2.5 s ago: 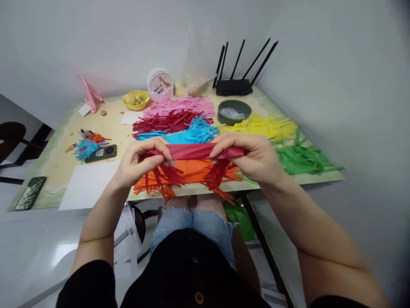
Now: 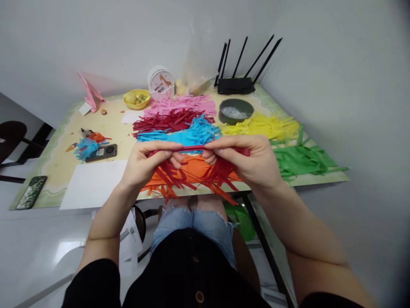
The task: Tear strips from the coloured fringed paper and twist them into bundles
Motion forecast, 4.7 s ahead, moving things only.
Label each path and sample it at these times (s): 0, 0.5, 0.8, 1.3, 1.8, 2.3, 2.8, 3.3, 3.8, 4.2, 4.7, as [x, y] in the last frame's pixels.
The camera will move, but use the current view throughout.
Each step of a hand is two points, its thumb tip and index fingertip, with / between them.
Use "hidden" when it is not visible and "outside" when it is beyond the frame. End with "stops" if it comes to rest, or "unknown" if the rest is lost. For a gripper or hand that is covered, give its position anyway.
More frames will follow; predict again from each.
dark red fringed paper sheet: [192, 149] [191, 160] [196, 164] [203, 161] [196, 141] [172, 144] [173, 150] [174, 159] [176, 159] [187, 164] [179, 179]
small clear plastic fastener: hidden hidden hidden hidden hidden hidden hidden hidden hidden [193, 137] [186, 152]
left hand: [175, 153]/[180, 149] [177, 165]/[178, 170] [192, 165]/[193, 168] [185, 153]/[188, 147] [187, 129]/[191, 126] [161, 124]/[164, 127] [174, 132]/[176, 136] [180, 137]/[183, 140] [183, 135]/[185, 136] [190, 139]/[191, 142] [184, 155]/[183, 157]
right hand: [211, 149]/[207, 149] [216, 166]/[204, 173] [212, 170]/[202, 175] [191, 152]/[190, 159] [189, 126]/[188, 127] [228, 101]/[227, 103] [230, 110]/[230, 110] [233, 110]/[238, 109] [215, 109]/[214, 110] [196, 136]/[191, 136] [187, 155]/[181, 151]

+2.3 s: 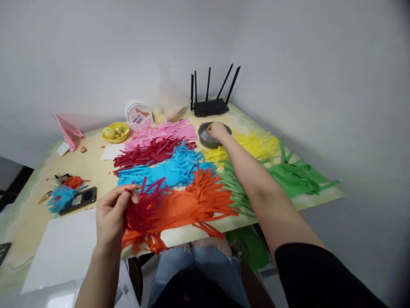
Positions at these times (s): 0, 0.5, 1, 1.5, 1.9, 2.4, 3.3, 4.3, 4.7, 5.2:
dark red fringed paper sheet: [142, 210] [147, 201] [141, 240] [135, 254] [127, 307] outside outside outside outside outside
small clear plastic fastener: hidden hidden hidden hidden [164, 202] [156, 226] hidden hidden hidden hidden
left hand: [127, 189]/[133, 187] [147, 188]/[152, 188] [154, 196]/[159, 194] [156, 194]/[159, 190] [159, 210]/[163, 207] [151, 239]/[155, 231] [153, 252]/[159, 241] [162, 228]/[161, 228] [155, 222]/[160, 215] [157, 230]/[158, 231]
right hand: [205, 130]/[205, 132] [211, 136]/[211, 135] [212, 137]/[217, 135] [191, 147]/[192, 146] [166, 203]/[163, 198] [157, 233]/[152, 222] [156, 248]/[146, 231] [164, 228]/[163, 222] [166, 219]/[164, 218] [161, 229]/[159, 227]

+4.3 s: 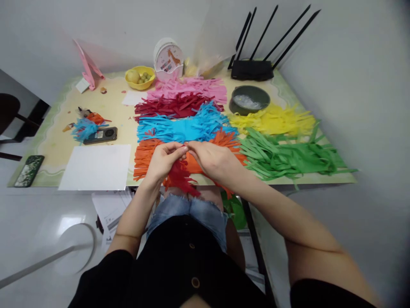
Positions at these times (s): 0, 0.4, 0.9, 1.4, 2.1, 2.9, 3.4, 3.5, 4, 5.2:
dark red fringed paper sheet: [179, 175] [176, 170] [174, 168] [171, 168] [174, 180] [176, 169] [60, 135] [69, 133] [78, 134] [78, 134]
left hand: [192, 148]/[186, 154] [185, 144]/[188, 143] [187, 150]/[186, 152] [185, 151]/[183, 150] [187, 152]/[177, 150] [180, 153]/[178, 158] [86, 126]/[85, 127] [100, 125]/[99, 128] [183, 92]/[181, 90] [179, 70]/[179, 73]
right hand: [191, 152]/[187, 151] [195, 145]/[192, 145] [191, 148]/[188, 149] [190, 148]/[187, 149] [187, 153]/[183, 153] [183, 144]/[184, 146] [183, 141]/[180, 140] [184, 139]/[181, 141] [194, 121]/[200, 134] [173, 94]/[172, 89]

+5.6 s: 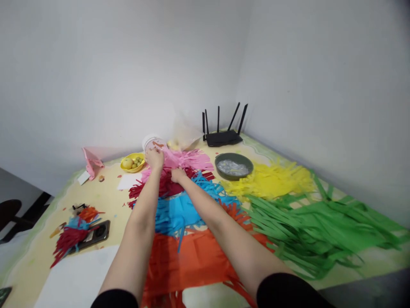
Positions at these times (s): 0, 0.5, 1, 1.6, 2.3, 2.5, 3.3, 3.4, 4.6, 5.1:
pink fringed paper sheet: [168, 157] [118, 128] [157, 204] [175, 250] [199, 282] [202, 299] outside outside [202, 307] outside
left hand: [159, 152]/[160, 152] [102, 124]/[105, 122] [153, 191]/[157, 185] [151, 241]/[153, 246] [158, 270]/[157, 259] [153, 288]/[162, 263] outside outside outside outside/[174, 290]
right hand: [170, 178]/[172, 173] [167, 178]/[169, 173] [164, 197]/[158, 185] [207, 264]/[191, 221] [220, 277]/[211, 252] [237, 291]/[223, 279] outside outside outside/[222, 298] outside

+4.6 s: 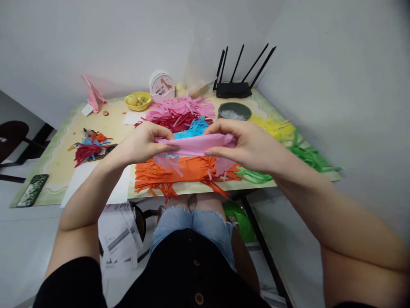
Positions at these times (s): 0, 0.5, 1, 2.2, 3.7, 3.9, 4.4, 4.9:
pink fringed paper sheet: [194, 145] [192, 147] [192, 151] [189, 150] [190, 153] [189, 154] [189, 160] [204, 157]
left hand: [178, 149]/[172, 153] [171, 150]/[177, 142] [166, 156]/[166, 165] [175, 151]/[182, 146] [176, 153]/[184, 152] [174, 155]/[179, 162] [179, 159]/[186, 162] [181, 153]/[181, 158]
right hand: [203, 151]/[206, 144] [208, 147]/[204, 146] [219, 155]/[215, 163] [201, 153]/[193, 148] [202, 153]/[196, 150] [206, 151]/[201, 154] [211, 164]/[199, 172] [202, 160]/[190, 150]

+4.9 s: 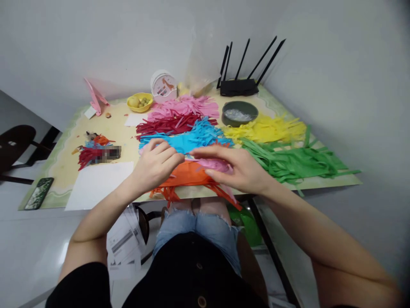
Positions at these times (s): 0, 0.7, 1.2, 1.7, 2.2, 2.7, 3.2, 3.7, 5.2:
pink fringed paper sheet: [206, 164] [187, 150] [162, 138] [175, 163] [180, 158] [177, 170] [174, 181] stops
left hand: [182, 160]/[183, 164] [181, 141]/[187, 137] [140, 123]/[144, 127] [169, 143]/[166, 148] [186, 134]/[184, 138] [181, 150]/[181, 152] [179, 157]/[179, 157] [181, 158]/[174, 158] [178, 160]/[177, 164]
right hand: [204, 168]/[191, 157] [187, 139]/[182, 142] [218, 98]/[217, 103] unknown

